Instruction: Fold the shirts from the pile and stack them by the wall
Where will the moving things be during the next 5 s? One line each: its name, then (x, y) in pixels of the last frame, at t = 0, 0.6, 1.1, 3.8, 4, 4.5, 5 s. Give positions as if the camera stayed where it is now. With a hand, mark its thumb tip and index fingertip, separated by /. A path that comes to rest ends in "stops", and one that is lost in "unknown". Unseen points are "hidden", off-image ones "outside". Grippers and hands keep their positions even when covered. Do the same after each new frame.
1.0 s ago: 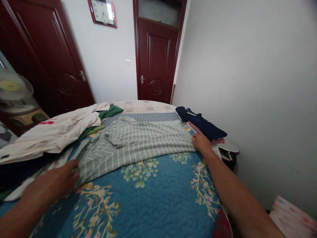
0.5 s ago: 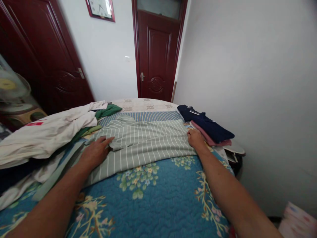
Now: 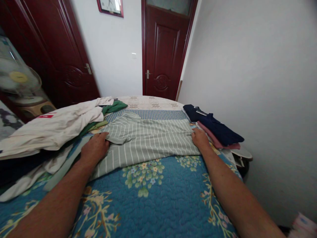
grey-green striped polo shirt: (146, 141) (150, 140) (148, 141) (147, 147) (151, 149) (151, 149) (144, 155)
left hand: (108, 139)/(108, 134) (107, 153)/(104, 144) (93, 159)/(90, 152) (82, 159)/(80, 160) (81, 164)/(80, 164) (79, 172)/(81, 167) (32, 165)/(43, 159)
right hand: (193, 133)/(192, 129) (205, 143)/(203, 144) (210, 140)/(204, 136) (217, 147)/(212, 146) (222, 148)/(218, 145) (217, 150)/(216, 149) unknown

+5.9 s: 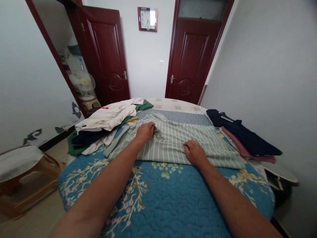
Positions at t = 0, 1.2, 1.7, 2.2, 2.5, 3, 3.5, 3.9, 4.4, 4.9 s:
left hand: (153, 128)/(155, 126) (123, 144)/(122, 141) (122, 142)/(123, 138) (154, 134)/(155, 132) (151, 129)/(151, 126) (151, 148)/(148, 138) (146, 142)/(141, 135) (147, 142)/(141, 134) (148, 144)/(143, 134) (143, 141)/(136, 133)
right hand: (186, 146)/(184, 146) (192, 145)/(191, 141) (204, 145)/(200, 142) (198, 143)/(198, 144) (200, 144)/(197, 143) (180, 151)/(177, 145) (184, 148)/(184, 140) (148, 144)/(146, 136) (154, 136)/(157, 130) (155, 132)/(156, 128)

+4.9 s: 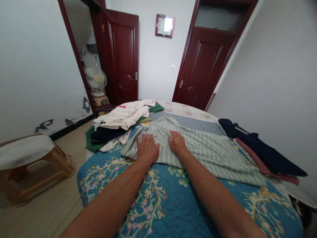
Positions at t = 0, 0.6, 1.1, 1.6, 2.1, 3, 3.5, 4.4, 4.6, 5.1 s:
grey-green striped polo shirt: (184, 146) (185, 147) (185, 147) (183, 146) (184, 147) (181, 150) (182, 149) (179, 151) (180, 151) (186, 150)
left hand: (158, 143)/(152, 134) (160, 144)/(151, 135) (162, 145)/(154, 136) (162, 143)/(154, 136) (161, 144)/(153, 136) (158, 146)/(153, 137) (158, 139)/(156, 135) (170, 115)/(169, 115) (169, 114)/(169, 110) (171, 113)/(171, 110)
right hand: (169, 135)/(170, 131) (166, 129)/(166, 130) (166, 130)/(165, 128) (176, 137)/(175, 135) (210, 140)/(209, 136) (221, 137)/(222, 137) (223, 137)/(222, 136) (222, 136)/(222, 134) (223, 135)/(223, 134) (231, 132)/(230, 130)

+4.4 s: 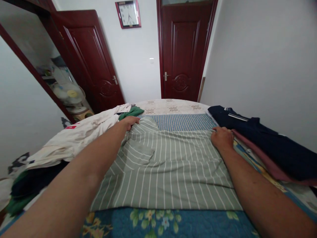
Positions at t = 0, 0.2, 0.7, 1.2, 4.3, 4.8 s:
grey-green striped polo shirt: (163, 165) (164, 166) (168, 166) (170, 176) (170, 166) (167, 171)
left hand: (144, 122)/(144, 120) (142, 121)/(144, 114) (138, 121)/(140, 115) (123, 144)/(127, 137) unknown
right hand: (215, 132)/(214, 129) (216, 131)/(215, 128) (223, 126)/(222, 123) unknown

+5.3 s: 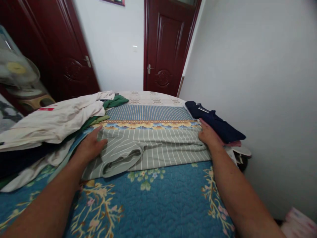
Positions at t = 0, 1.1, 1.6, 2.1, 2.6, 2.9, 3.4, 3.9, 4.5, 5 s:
grey-green striped polo shirt: (153, 148) (149, 150) (147, 150) (150, 150) (151, 149) (150, 150) (149, 147) (150, 148) (148, 146) (149, 144)
left hand: (106, 139)/(101, 127) (120, 155)/(119, 148) (118, 167)/(120, 167) (96, 151)/(107, 146) (107, 152)/(108, 152) (108, 143)/(105, 150) (112, 141)/(113, 141) (135, 155)/(140, 150) (128, 145)/(132, 142) (124, 140)/(128, 138)

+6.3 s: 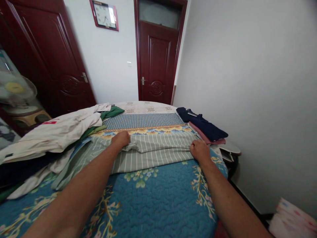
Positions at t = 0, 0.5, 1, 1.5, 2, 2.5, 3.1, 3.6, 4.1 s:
left hand: (129, 136)/(129, 138) (144, 153)/(146, 145) (132, 144)/(132, 138) (132, 146)/(121, 138) (130, 147)/(116, 141) (129, 148)/(116, 141) (131, 150)/(115, 142) (118, 145)/(104, 142) (117, 144)/(101, 142)
right hand: (193, 145)/(193, 146) (193, 144)/(195, 146) (159, 141)/(158, 137) (171, 139)/(176, 134) (185, 136)/(189, 133) (161, 141)/(162, 136) (181, 135)/(186, 132) (158, 145)/(157, 137) (163, 146)/(164, 139)

